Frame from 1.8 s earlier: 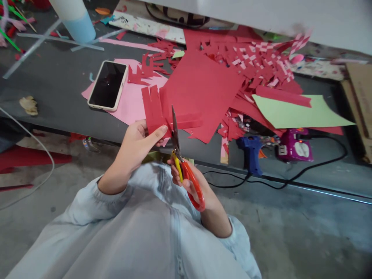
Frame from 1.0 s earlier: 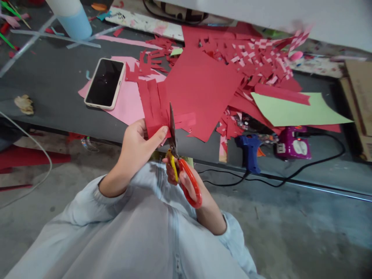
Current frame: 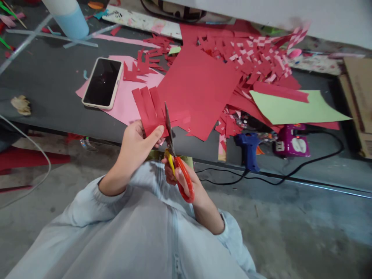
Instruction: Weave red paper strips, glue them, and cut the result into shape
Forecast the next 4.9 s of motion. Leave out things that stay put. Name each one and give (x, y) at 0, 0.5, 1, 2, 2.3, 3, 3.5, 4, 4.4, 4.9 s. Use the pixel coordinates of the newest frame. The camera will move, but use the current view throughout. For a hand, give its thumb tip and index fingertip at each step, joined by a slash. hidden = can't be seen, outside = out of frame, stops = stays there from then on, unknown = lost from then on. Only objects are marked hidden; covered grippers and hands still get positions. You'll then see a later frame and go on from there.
scissors with red and yellow handles: (173, 151) (172, 151) (172, 151) (182, 149) (199, 147) (191, 151) (174, 161) (171, 160) (173, 159) (174, 154)
woven red paper piece: (154, 122) (154, 122) (155, 122) (139, 109) (142, 116) (146, 132) (142, 114) (144, 112) (148, 113) (157, 122)
left hand: (165, 125)/(161, 137) (167, 126)/(162, 134) (169, 126)/(162, 133) (148, 113)/(144, 119) (130, 120)/(140, 110) (146, 131)/(141, 122) (148, 117)/(137, 113) (152, 117)/(145, 117) (156, 117)/(148, 118) (170, 124)/(162, 131)
right hand: (174, 168)/(163, 164) (173, 168)/(163, 166) (174, 169)/(161, 165) (184, 166)/(171, 159) (197, 164)/(183, 157) (189, 170)/(179, 162) (179, 202)/(166, 172) (184, 202)/(164, 172) (184, 196)/(163, 169) (182, 190)/(163, 166)

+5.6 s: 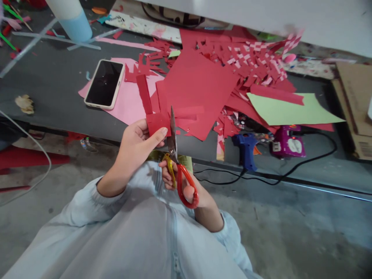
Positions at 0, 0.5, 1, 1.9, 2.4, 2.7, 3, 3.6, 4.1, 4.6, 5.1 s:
woven red paper piece: (158, 122) (155, 124) (154, 125) (152, 126) (151, 126) (151, 126) (152, 126) (153, 125) (142, 119) (150, 126) (155, 130)
left hand: (169, 128)/(165, 130) (167, 129)/(162, 134) (165, 129)/(160, 134) (164, 130)/(159, 135) (163, 129)/(160, 134) (163, 130)/(159, 135) (164, 129)/(159, 136) (165, 129)/(160, 133) (154, 121)/(147, 118) (146, 115)/(146, 130) (149, 117)/(149, 123)
right hand: (187, 194)/(161, 171) (182, 195)/(161, 171) (183, 194)/(160, 172) (172, 173)/(160, 170) (172, 172)/(159, 170) (171, 172)/(160, 170) (171, 171)/(160, 171) (169, 175)/(160, 169) (179, 172)/(169, 166) (177, 182)/(167, 172) (177, 181)/(165, 171)

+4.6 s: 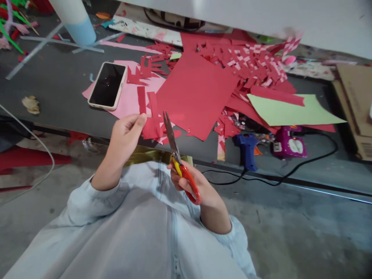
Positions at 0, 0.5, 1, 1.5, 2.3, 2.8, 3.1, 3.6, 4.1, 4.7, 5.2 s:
scissors with red and yellow handles: (177, 157) (176, 155) (173, 156) (173, 153) (173, 153) (172, 154) (172, 155) (184, 149) (178, 154) stops
woven red paper piece: (151, 126) (157, 129) (159, 136) (163, 140) (162, 141) (162, 142) (162, 142) (161, 137) (157, 125) (153, 128) (155, 132)
left hand: (148, 115)/(147, 129) (151, 117)/(151, 122) (161, 121)/(155, 129) (169, 126)/(161, 135) (173, 125)/(160, 136) (165, 128)/(160, 136) (162, 129)/(159, 137) (160, 122)/(155, 129) (149, 108)/(143, 116) (161, 118)/(155, 114) (165, 120)/(160, 120)
right hand: (178, 180)/(168, 171) (178, 180)/(166, 170) (175, 177)/(165, 171) (175, 167)/(163, 167) (172, 167)/(164, 169) (173, 166)/(167, 171) (173, 166)/(171, 173) (184, 160)/(177, 165) (179, 172)/(176, 173) (179, 170)/(175, 171) (179, 170)/(171, 170)

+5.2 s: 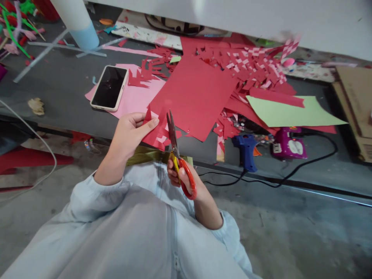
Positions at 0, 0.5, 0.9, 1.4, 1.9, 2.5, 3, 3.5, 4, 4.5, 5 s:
scissors with red and yellow handles: (176, 153) (173, 152) (172, 152) (171, 152) (170, 152) (170, 154) (170, 154) (170, 153) (171, 150) (171, 148) (177, 141)
woven red paper piece: (154, 133) (156, 137) (156, 138) (156, 138) (155, 138) (154, 139) (155, 139) (155, 140) (157, 142) (157, 140) (151, 125)
left hand: (164, 121)/(159, 121) (168, 126)/(164, 127) (168, 129)/(162, 129) (166, 128)/(161, 131) (165, 128)/(161, 133) (162, 129)/(157, 135) (163, 129)/(158, 134) (164, 131)/(160, 136) (166, 132)/(161, 137) (167, 130)/(161, 135) (163, 116)/(155, 117)
right hand: (178, 169)/(170, 170) (175, 166)/(168, 167) (173, 162)/(167, 168) (172, 161)/(167, 169) (170, 162)/(167, 170) (170, 164)/(171, 173) (169, 163)/(170, 174) (171, 162)/(169, 170) (170, 158)/(169, 169) (172, 156)/(169, 167) (172, 152)/(175, 162)

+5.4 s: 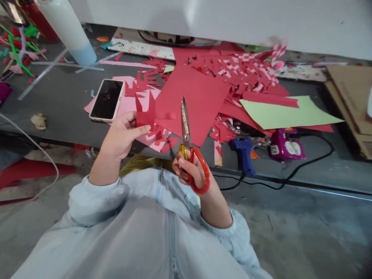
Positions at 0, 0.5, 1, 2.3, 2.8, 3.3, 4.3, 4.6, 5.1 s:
scissors with red and yellow handles: (188, 143) (205, 118) (209, 112) (213, 118) (187, 156) (172, 163) (171, 156) stops
woven red paper piece: (146, 119) (155, 141) (159, 140) (154, 143) (152, 142) (153, 143) (159, 143) stops
left hand: (154, 129)/(147, 121) (161, 138)/(158, 140) (157, 136)/(160, 138) (154, 133)/(149, 136) (150, 129)/(146, 131) (156, 128)/(151, 134) (162, 132)/(157, 135) stops
right hand: (177, 158)/(182, 163) (193, 140)/(188, 141) (182, 131)/(192, 133) (195, 131)/(202, 140) (186, 168)/(181, 176) (170, 175)/(173, 181) (171, 166)/(169, 175) stops

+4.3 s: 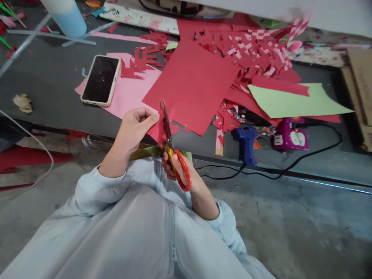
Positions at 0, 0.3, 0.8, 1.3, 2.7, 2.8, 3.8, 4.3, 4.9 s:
scissors with red and yellow handles: (170, 144) (169, 144) (169, 144) (169, 143) (167, 148) (169, 147) (171, 151) (224, 109) (229, 101)
woven red paper piece: (158, 130) (157, 130) (157, 130) (158, 131) (157, 131) (157, 131) (153, 126) (165, 143) (168, 147)
left hand: (161, 117)/(155, 121) (161, 117)/(155, 121) (161, 116)/(155, 120) (160, 117)/(156, 123) (160, 117)/(155, 123) (162, 117)/(156, 121) (156, 111)/(153, 117) (167, 131)/(166, 134) (173, 141)/(171, 141)
right hand: (170, 154)/(167, 163) (170, 153)/(166, 163) (170, 153)/(165, 163) (167, 152)/(165, 163) (166, 155)/(168, 167) (169, 157)/(168, 166) (172, 164)/(170, 170) (188, 132)/(201, 132) (184, 126)/(203, 125)

